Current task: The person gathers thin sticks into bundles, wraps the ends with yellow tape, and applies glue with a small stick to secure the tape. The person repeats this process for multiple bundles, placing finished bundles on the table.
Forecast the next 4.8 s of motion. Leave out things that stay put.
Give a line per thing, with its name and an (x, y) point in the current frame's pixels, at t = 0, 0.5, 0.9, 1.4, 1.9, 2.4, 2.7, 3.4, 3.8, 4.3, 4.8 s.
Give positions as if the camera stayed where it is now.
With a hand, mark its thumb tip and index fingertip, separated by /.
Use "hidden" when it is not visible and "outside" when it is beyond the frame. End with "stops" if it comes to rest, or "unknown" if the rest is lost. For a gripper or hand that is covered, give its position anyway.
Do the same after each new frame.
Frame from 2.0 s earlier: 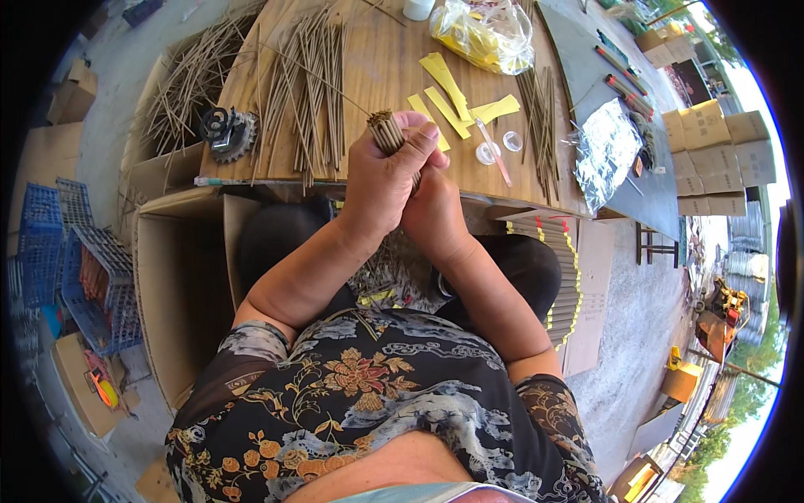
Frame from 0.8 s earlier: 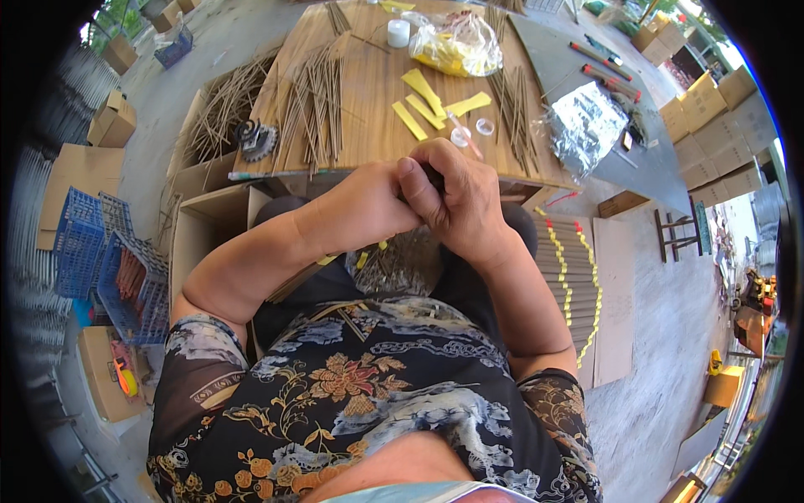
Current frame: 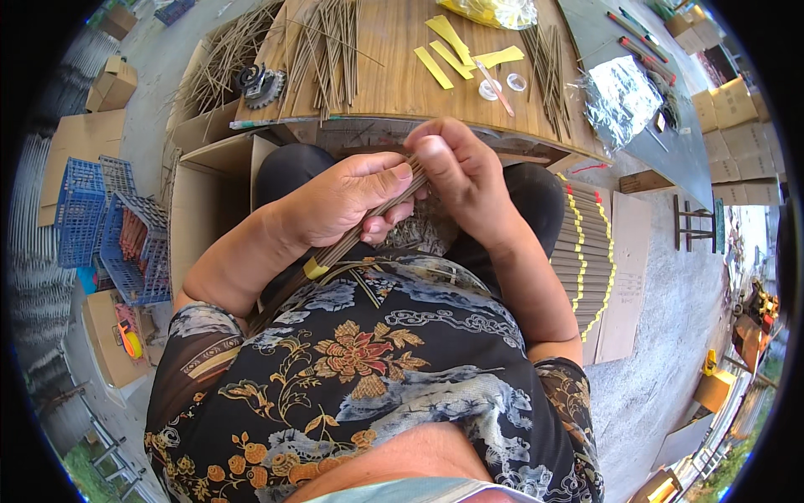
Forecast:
bundle of thin sticks with yellow tape: (329, 257) (324, 240) (324, 226) (306, 202) (349, 95) (380, 86) (400, 92) (353, 99) (296, 82) (300, 78) (294, 79)
left hand: (410, 165)/(422, 194) (396, 141)/(411, 178) (396, 133)/(406, 165) (373, 94)/(383, 125) outside (285, 19)/outside (189, 89)/(178, 70) (329, 76)/(364, 73) (264, 60)/(286, 59) (270, 63)/(297, 56) (262, 66)/(286, 57)
right hand: (421, 146)/(416, 147) (408, 150)/(399, 139) (407, 137)/(398, 126) (412, 112)/(407, 100) (353, 162)/(363, 160) (402, 146)/(418, 134) (393, 160)/(402, 154) (359, 175)/(367, 169) (404, 185)/(413, 167) (410, 176)/(420, 169) (410, 175)/(417, 167)

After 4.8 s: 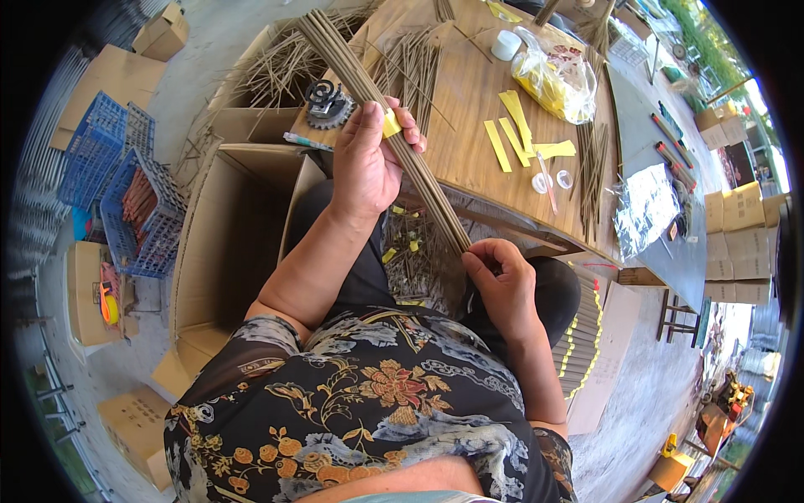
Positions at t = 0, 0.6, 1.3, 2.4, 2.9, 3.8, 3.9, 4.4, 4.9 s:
bundle of thin sticks with yellow tape: (392, 130) (407, 129) (401, 122) (391, 119) (409, 114) (352, 86) (343, 83) (375, 88) (411, 96)
single thin brown stick: (418, 89) (418, 89) (418, 89) (418, 89) (418, 89) (412, 76) (403, 73) (427, 102) (461, 18)
left hand: (366, 104)/(394, 104) (386, 96)/(414, 99) (376, 95)/(410, 92) (354, 82)/(390, 81) (382, 69)/(407, 73) (324, 61)/(346, 59) (316, 63)/(338, 59) unknown
right hand: (469, 259)/(476, 252) (487, 233)/(492, 224) (476, 261)/(483, 257) (476, 271)/(484, 264) (546, 235)/(547, 234) (452, 122)/(459, 124) (442, 117)/(451, 120) (435, 119)/(438, 122) (462, 37)/(461, 35)

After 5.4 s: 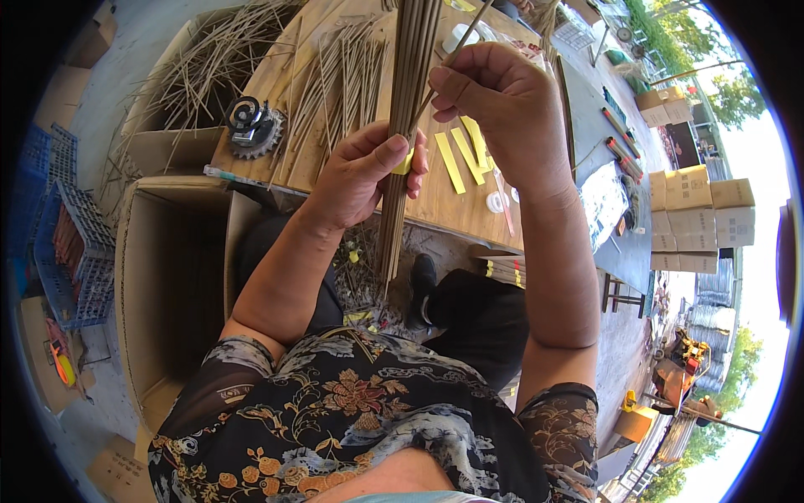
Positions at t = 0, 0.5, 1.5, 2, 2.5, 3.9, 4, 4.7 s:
single thin brown stick: (460, 48) (453, 70) (466, 78) (470, 91) (478, 94) (485, 97) (484, 98) (484, 88)
right hand: (439, 75)/(443, 73) (436, 81)/(441, 80) (433, 94)/(442, 93) (428, 99)/(438, 101) (426, 97)/(435, 100) (432, 96)/(444, 101) stops

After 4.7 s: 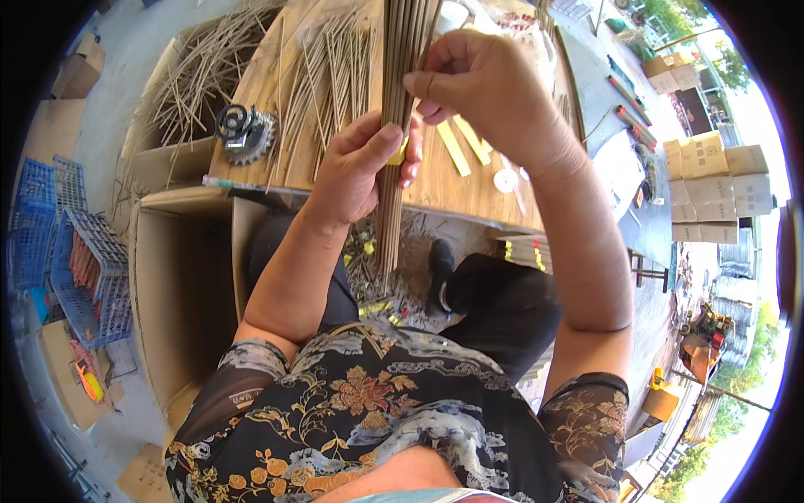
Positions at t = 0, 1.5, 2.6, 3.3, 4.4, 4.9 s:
bundle of thin sticks with yellow tape: (394, 141) (402, 157) (340, 130) (314, 125) (340, 135) (342, 135)
single thin brown stick: (423, 57) (479, 36) (597, 109) (420, 246) (466, 231) (465, 230)
left hand: (394, 127)/(416, 128) (399, 131)/(428, 147) (299, 88)/(339, 95) (273, 94)/(310, 94) (303, 95)/(338, 103) (304, 95)/(341, 106)
right hand: (409, 83)/(425, 85) (491, 8)/(498, 31) (579, 93)/(554, 81) (450, 287)/(453, 281) (460, 248)/(460, 227) (449, 241)/(449, 220)

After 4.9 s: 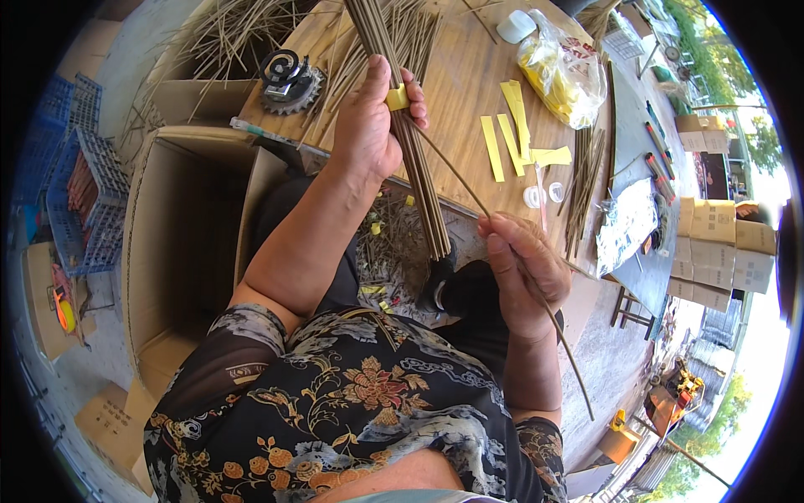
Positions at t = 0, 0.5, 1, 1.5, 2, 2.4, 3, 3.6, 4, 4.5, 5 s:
bundle of thin sticks with yellow tape: (400, 108) (397, 106) (391, 103) (380, 93) (396, 105) (399, 108) (332, 80) (298, 81) (307, 85) (314, 82) (348, 84)
single thin brown stick: (505, 236) (479, 248) (459, 262) (514, 280) (466, 163) (462, 161) (482, 200) hidden hidden hidden hidden
single thin brown stick: hidden hidden hidden hidden hidden hidden hidden hidden (417, 86) (457, 116) (439, 180)
left hand: (372, 57)/(405, 79) (372, 59)/(403, 77) (366, 58)/(397, 77) (355, 50)/(389, 64) (374, 55)/(403, 76) (382, 60)/(409, 80) (293, 40)/(329, 52) (253, 45)/(291, 48) (268, 46)/(304, 49) (278, 41)/(313, 52) (316, 40)/(353, 48)
right hand: (486, 242)/(494, 222) (466, 253)/(463, 228) (443, 245)/(437, 219) (479, 232)/(476, 216) (431, 210)/(442, 211) (438, 217)/(448, 217) (450, 262)/(457, 259) (425, 149)/(438, 154) (407, 117)/(419, 128) (462, 165)/(464, 162) (496, 292)/(490, 280)

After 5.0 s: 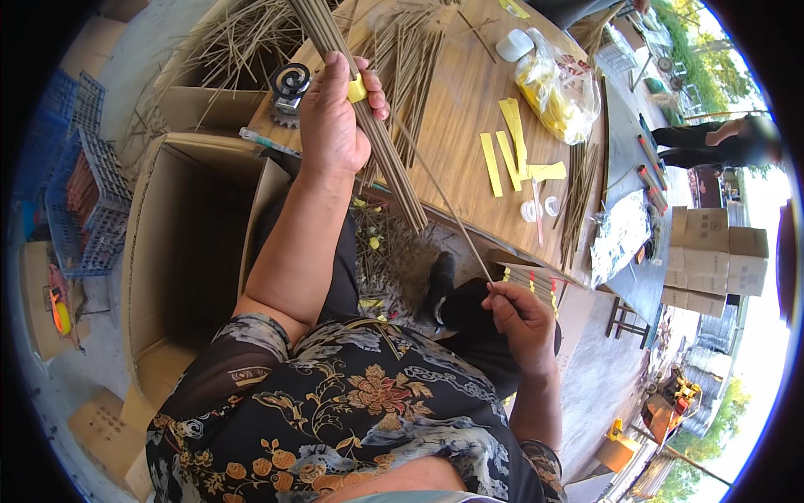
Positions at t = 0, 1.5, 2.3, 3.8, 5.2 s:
bundle of thin sticks with yellow tape: (361, 101) (391, 113) (385, 111) (449, 171) (549, 275)
single thin brown stick: (442, 195) (431, 194) (393, 136) hidden hidden
left hand: (332, 56)/(365, 66) (378, 71)/(412, 80) (362, 64)/(396, 80) (416, 91)/(445, 102) (564, 186)/(591, 170)
right hand: (496, 301)/(491, 290) (482, 303)/(474, 297) (436, 270)/(440, 267) (450, 300)/(458, 304) (484, 360)/(496, 361)

